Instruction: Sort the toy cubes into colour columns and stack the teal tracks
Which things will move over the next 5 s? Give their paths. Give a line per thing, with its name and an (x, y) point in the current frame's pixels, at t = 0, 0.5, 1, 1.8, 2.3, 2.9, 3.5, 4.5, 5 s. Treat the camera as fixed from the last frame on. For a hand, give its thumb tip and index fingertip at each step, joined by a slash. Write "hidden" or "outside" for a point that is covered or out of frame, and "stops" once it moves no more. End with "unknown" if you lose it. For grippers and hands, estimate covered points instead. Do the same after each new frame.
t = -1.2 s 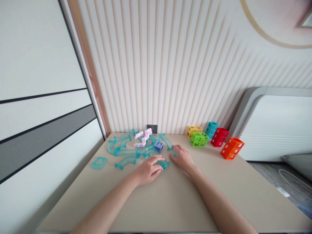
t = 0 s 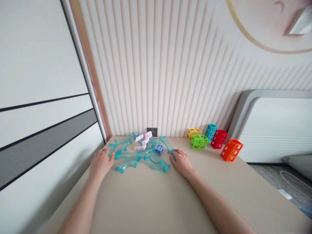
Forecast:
curved teal track: (156, 166) (156, 166) (156, 166) (156, 166) (154, 165) (150, 176) (152, 162) (150, 161) (146, 153)
left hand: (112, 153)/(110, 150) (110, 159)/(109, 157) (129, 157)/(131, 151) (135, 167)/(141, 161) (136, 167)/(141, 159) (145, 177)/(154, 170) (141, 169)/(145, 159) (142, 169)/(146, 160) (139, 162)/(140, 154)
right hand: (171, 156)/(171, 154) (171, 156)/(171, 155) (167, 156)/(166, 152) (158, 169)/(156, 160) (163, 162)/(161, 155) (161, 181)/(154, 169) (162, 167)/(161, 163) (167, 159)/(163, 154) (169, 156)/(167, 151)

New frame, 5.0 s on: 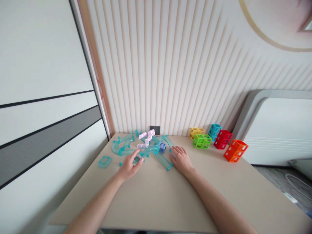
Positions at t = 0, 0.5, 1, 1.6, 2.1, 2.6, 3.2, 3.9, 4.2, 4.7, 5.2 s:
curved teal track: (150, 150) (152, 153) (154, 165) (152, 169) (152, 173) (153, 176) stops
left hand: (142, 159)/(143, 151) (143, 162)/(146, 154) (146, 167)/(150, 164) (147, 174)/(153, 160) (148, 182)/(152, 167) (148, 188)/(151, 173) (131, 151)/(133, 147) (131, 155)/(134, 148) (123, 151)/(124, 146) (124, 153)/(125, 149) (121, 138)/(122, 137)
right hand: (172, 154)/(169, 149) (174, 154)/(173, 149) (174, 155)/(173, 148) (174, 154)/(173, 148) (162, 164)/(159, 162) (165, 160)/(165, 163) (172, 151)/(170, 148) (177, 151)/(175, 150) (177, 151)/(175, 150) (182, 146)/(180, 145) (181, 144)/(180, 143)

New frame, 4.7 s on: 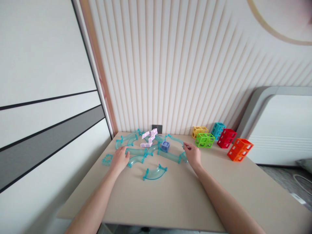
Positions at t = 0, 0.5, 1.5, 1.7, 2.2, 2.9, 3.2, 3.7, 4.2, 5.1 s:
wavy teal track: (176, 140) (174, 137) (173, 138) (173, 139) (172, 139) (160, 144) (157, 145) (157, 146) (161, 148) (162, 150)
wavy teal track: (129, 137) (129, 137) (131, 137) (132, 134) (133, 128) (157, 150) (156, 150) (157, 150) (161, 152) (162, 153)
left hand: (127, 152)/(128, 147) (124, 137)/(125, 136) (125, 139)/(123, 137) (126, 137)/(124, 135) (126, 128)/(121, 123) (147, 150)/(145, 142) (143, 147)/(143, 142) (143, 147)/(144, 145) (148, 152)/(150, 153) (149, 153)/(151, 153)
right hand: (185, 145)/(182, 144) (184, 143)/(182, 142) (183, 142)/(181, 142) (183, 143)/(181, 143) (183, 142)/(181, 142) (176, 150)/(174, 149) (171, 151)/(170, 147) (170, 151)/(169, 142) (175, 148)/(169, 146) (175, 147)/(170, 147)

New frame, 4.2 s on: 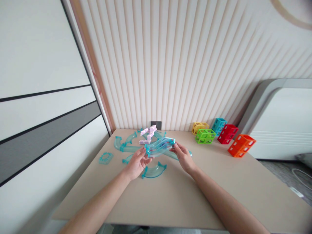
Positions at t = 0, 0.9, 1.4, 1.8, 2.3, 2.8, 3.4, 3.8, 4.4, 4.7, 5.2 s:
wavy teal track: (160, 146) (161, 147) (157, 146) (158, 146) (161, 146) (161, 144) (161, 145) (160, 144) (161, 146) (163, 149) (164, 151)
left hand: (147, 150)/(148, 151) (147, 151)/(149, 151) (142, 145)/(143, 145) (142, 145)/(143, 145) (145, 148)/(146, 150) (144, 146)/(146, 141) (147, 148)/(148, 143) (143, 147)/(145, 143) (145, 149)/(145, 146) (150, 154)/(149, 150) (152, 157)/(150, 151)
right hand: (175, 145)/(168, 143) (175, 144)/(169, 144) (172, 149)/(167, 145) (172, 148)/(167, 144) (175, 146)/(169, 146) (175, 145)/(170, 142) (175, 145)/(170, 142) (174, 145)/(169, 144) (178, 142)/(173, 141) (178, 142)/(174, 140) (177, 143)/(175, 139)

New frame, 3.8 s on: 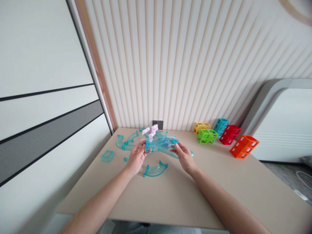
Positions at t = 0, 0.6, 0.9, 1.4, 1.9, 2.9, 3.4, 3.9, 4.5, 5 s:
wavy teal track: (161, 143) (162, 145) (164, 148) (166, 150) (166, 148) (157, 148) (159, 152) (159, 152) (156, 149) (163, 148)
wavy teal track: (161, 146) (163, 147) (165, 150) (166, 152) (166, 151) (157, 151) (159, 155) (159, 156) (156, 152) (163, 151)
left hand: (145, 145)/(146, 141) (147, 148)/(146, 145) (152, 153)/(151, 149) (153, 156)/(151, 150) (152, 153)/(150, 146) (148, 149)/(143, 138) (151, 153)/(145, 139) (151, 154)/(146, 144) (150, 149)/(149, 146) (152, 149)/(152, 146)
right hand: (176, 144)/(171, 143) (179, 142)/(174, 140) (179, 141)/(175, 139) (179, 143)/(176, 138) (179, 142)/(178, 138) (170, 155)/(171, 142) (167, 160)/(169, 143) (168, 157)/(168, 145) (164, 158)/(162, 149) (171, 151)/(166, 149)

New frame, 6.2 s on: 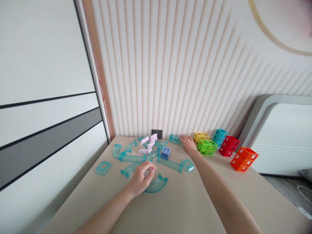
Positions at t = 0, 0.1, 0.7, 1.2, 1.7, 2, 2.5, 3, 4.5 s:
straight teal track: (170, 164) (170, 164) (170, 164) (166, 164) stops
left hand: (154, 169)/(156, 173) (155, 171)/(157, 175) (158, 188)/(162, 185) (158, 192)/(163, 187) (158, 193)/(164, 185) (145, 164)/(149, 158) (138, 161)/(139, 154) (139, 166)/(142, 157) (134, 160)/(134, 157)
right hand: (184, 141)/(178, 139) (184, 141)/(178, 138) (180, 156)/(177, 154) (171, 167)/(168, 162) (171, 168)/(165, 162) (172, 166)/(166, 161) (171, 167)/(165, 162) stops

